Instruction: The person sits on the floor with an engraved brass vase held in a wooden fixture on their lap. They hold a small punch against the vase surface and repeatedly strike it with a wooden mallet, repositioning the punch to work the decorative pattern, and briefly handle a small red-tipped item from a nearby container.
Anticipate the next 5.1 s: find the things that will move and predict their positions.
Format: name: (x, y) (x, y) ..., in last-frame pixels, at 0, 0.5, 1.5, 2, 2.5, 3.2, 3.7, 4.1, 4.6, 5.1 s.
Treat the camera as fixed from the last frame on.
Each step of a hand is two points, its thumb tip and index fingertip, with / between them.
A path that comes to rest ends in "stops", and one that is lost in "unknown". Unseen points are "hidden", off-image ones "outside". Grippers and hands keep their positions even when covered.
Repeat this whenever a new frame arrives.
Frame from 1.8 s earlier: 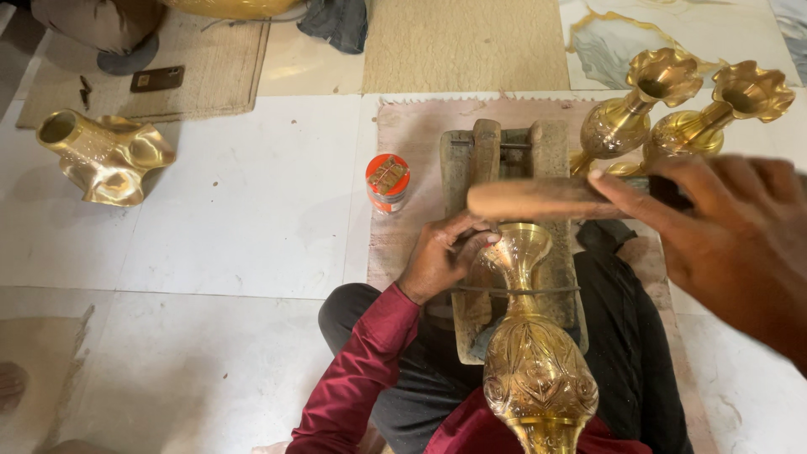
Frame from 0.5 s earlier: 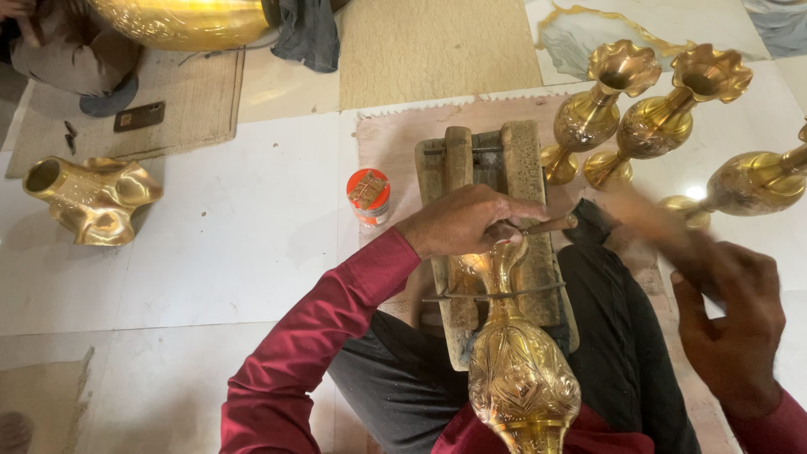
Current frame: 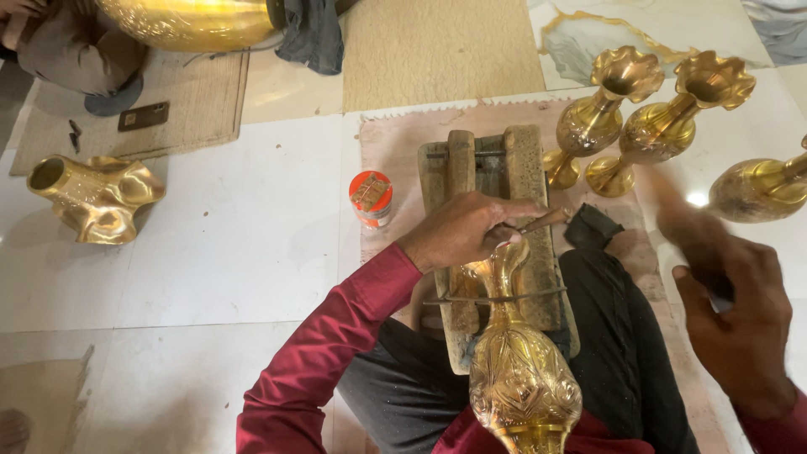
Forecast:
wooden mallet: (687, 233) (648, 263) (741, 255) (665, 264) (645, 246) (632, 186) (571, 157) (563, 173) (597, 180) (631, 216)
small metal punch: (538, 223) (567, 234) (571, 232) (520, 197) (541, 217) (506, 209) (510, 206) (511, 208) (516, 208) (529, 238)
left hand: (517, 242)/(544, 207) (525, 252)/(569, 223) (527, 246)/(566, 223) (518, 211)/(543, 172) (522, 240)/(544, 205) (504, 236)/(503, 196) (505, 233)/(507, 189) (503, 233)/(509, 187) (502, 233)/(515, 190) (507, 253)/(539, 222)
right hand: (682, 273)/(708, 221) (650, 317)/(671, 262) (687, 305)/(737, 263) (666, 315)/(688, 263) (645, 296)/(667, 240) (633, 228)/(662, 207) (599, 188)/(602, 170) (605, 191)/(599, 163) (624, 210)/(621, 194) (626, 282)/(642, 228)

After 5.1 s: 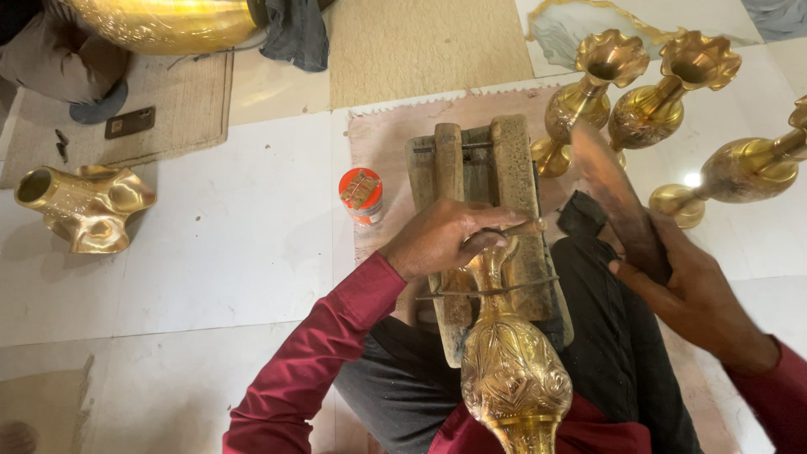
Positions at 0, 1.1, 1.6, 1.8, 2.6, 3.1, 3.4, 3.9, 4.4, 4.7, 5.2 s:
wooden mallet: (620, 202) (693, 228) (636, 242) (645, 249) (695, 247) (672, 247) (663, 229) (618, 192) (624, 195) (628, 203) (634, 211)
small metal punch: (520, 228) (526, 230) (531, 229) (536, 225) (542, 230) (538, 203) (531, 198) (530, 199) (533, 199) stops
left hand: (498, 244)/(528, 212) (510, 247)/(537, 216) (511, 247)/(537, 219) (515, 243)/(541, 205) (517, 247)/(549, 216) (525, 227)/(553, 185) (520, 227)/(542, 177) (517, 223)/(534, 178) (520, 225)/(544, 177) (523, 226)/(544, 177) (513, 228)/(537, 185)
right hand: (617, 268)/(632, 214) (657, 263)/(693, 216) (655, 285)/(674, 231) (641, 304)/(660, 256) (656, 286)/(683, 254) (660, 303)/(694, 253) (659, 279)/(687, 227) (666, 233)/(657, 182) (667, 235)/(652, 184) (665, 245)/(659, 195) (674, 259)/(670, 208)

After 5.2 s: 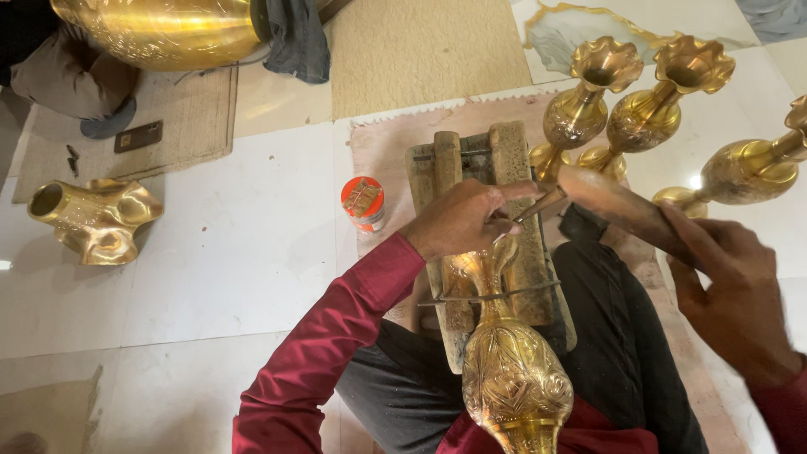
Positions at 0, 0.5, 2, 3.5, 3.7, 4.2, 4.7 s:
wooden mallet: (633, 214) (586, 325) (591, 218) (641, 209) (588, 217) (572, 195) (548, 149)
small metal punch: (537, 206) (407, 297) (482, 227) (491, 234) (475, 224) (471, 205) (471, 204)
left hand: (514, 234)/(536, 190) (433, 297)/(395, 279) (480, 245)/(486, 217) (480, 249)/(496, 223) (477, 236)/(489, 216) (473, 231)/(472, 189) (471, 230)/(471, 192)
right hand: (676, 262)/(669, 210) (582, 391)/(540, 361) (648, 268)/(636, 204) (640, 252)/(672, 194) (637, 260)/(623, 205) (641, 228)/(605, 177) (607, 193)/(569, 136)

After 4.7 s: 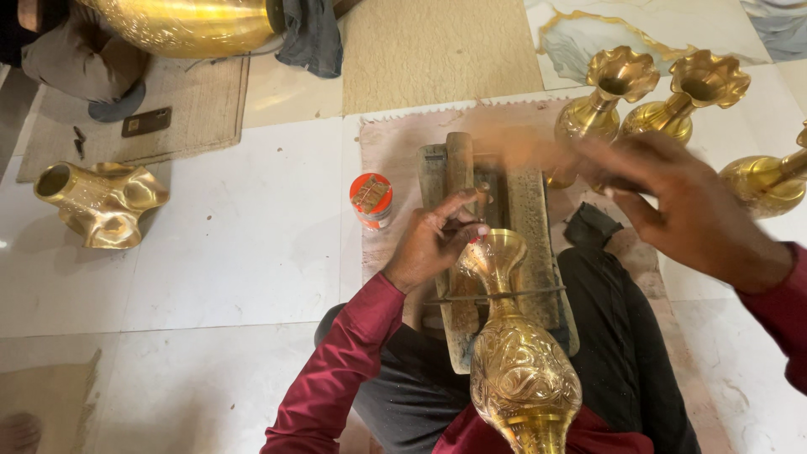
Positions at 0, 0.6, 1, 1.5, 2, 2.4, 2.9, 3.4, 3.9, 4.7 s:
wooden mallet: (561, 155) (560, 161) (579, 200) (629, 130) (593, 163) (606, 160) (653, 153) (571, 241) (679, 203) (716, 217)
small metal punch: (480, 206) (483, 208) (493, 205) (498, 200) (502, 201) (504, 202) (506, 204) (511, 233) (513, 233) (517, 236)
left hand: (479, 232)/(481, 194) (477, 232)/(481, 192) (490, 231)/(496, 193) (499, 228)/(495, 185) (499, 227)/(504, 182) (499, 229)/(506, 185) (496, 231)/(509, 188) (496, 248)/(514, 220) (498, 247)/(515, 219) (499, 249)/(523, 220)
right hand: (618, 201)/(584, 143) (636, 194)/(603, 145) (633, 243)/(608, 186) (648, 201)/(651, 135) (633, 205)/(613, 143) (633, 205)/(616, 144) (645, 212)/(660, 163) (609, 289)/(596, 234) (654, 267)/(666, 213) (653, 277)/(677, 230)

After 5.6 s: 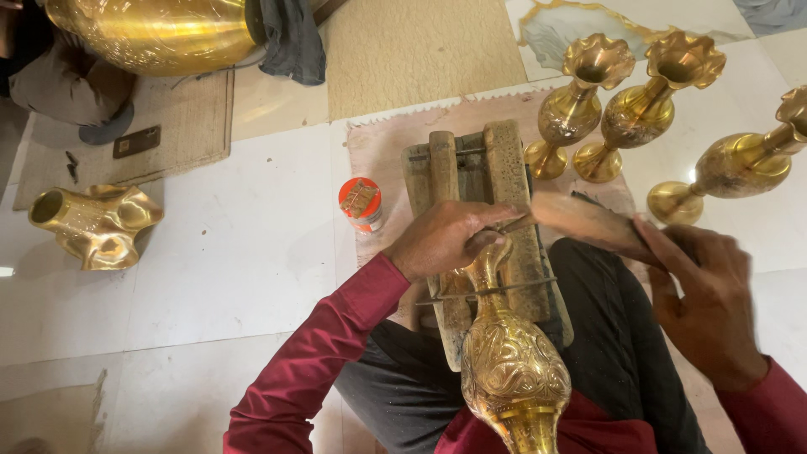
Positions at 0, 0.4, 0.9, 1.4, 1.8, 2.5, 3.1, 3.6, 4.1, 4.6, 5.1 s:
wooden mallet: (603, 228) (696, 215) (723, 223) (618, 244) (560, 253) (615, 166) (602, 182) (669, 155) (571, 249) (671, 164) (692, 164)
small metal punch: (512, 226) (522, 225) (526, 227) (519, 215) (496, 196) (503, 194) (508, 195) (503, 197) (528, 201) stops
left hand: (503, 242)/(523, 208) (506, 242)/(532, 205) (503, 244)/(530, 209) (501, 230)/(527, 201) (496, 224)/(498, 174) (497, 224)/(506, 175) (499, 223)/(512, 173) (496, 226)/(506, 173) (511, 225)/(531, 178) (517, 225)/(535, 175) (518, 224)/(538, 176)
right hand: (647, 268)/(643, 231) (653, 264)/(689, 214) (672, 270)/(717, 225) (633, 288)/(647, 234) (611, 296)/(591, 244) (652, 204)/(650, 149) (649, 222)/(629, 174) (657, 222)/(674, 168) (613, 285)/(595, 233) (659, 227)/(669, 174) (667, 230)/(690, 174)

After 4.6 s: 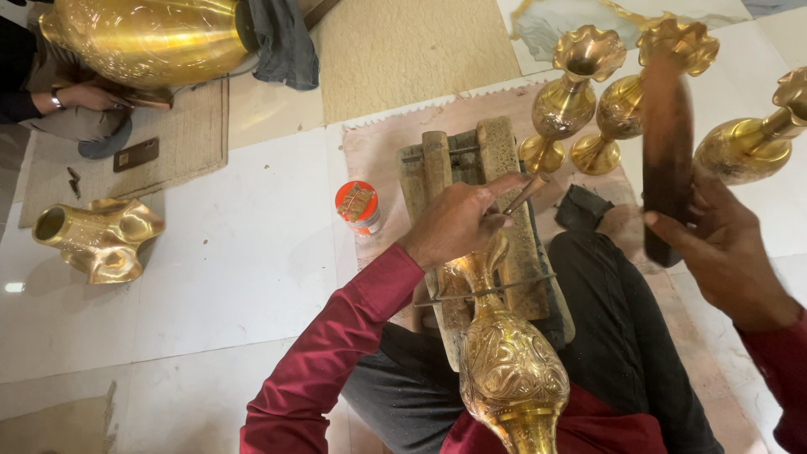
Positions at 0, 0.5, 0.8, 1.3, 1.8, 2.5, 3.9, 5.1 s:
wooden mallet: (667, 154) (688, 154) (662, 192) (680, 198) (583, 268) (624, 244) (564, 269) (647, 254)
small metal punch: (522, 197) (525, 197) (528, 198) (530, 200) (530, 230) (535, 229) (529, 213) (543, 218)
left hand: (514, 222)/(529, 171) (514, 222)/(532, 172) (512, 225)/(535, 174) (512, 226)/(538, 176) (509, 244)/(535, 211) (515, 245)/(550, 215) (510, 233)/(538, 194) (512, 238)/(551, 206)
right hand: (657, 219)/(666, 164) (665, 222)/(686, 163) (652, 233)/(666, 194) (655, 241)/(681, 189) (597, 308)/(598, 254) (653, 288)/(657, 245) (590, 319)/(590, 268) (638, 285)/(654, 247)

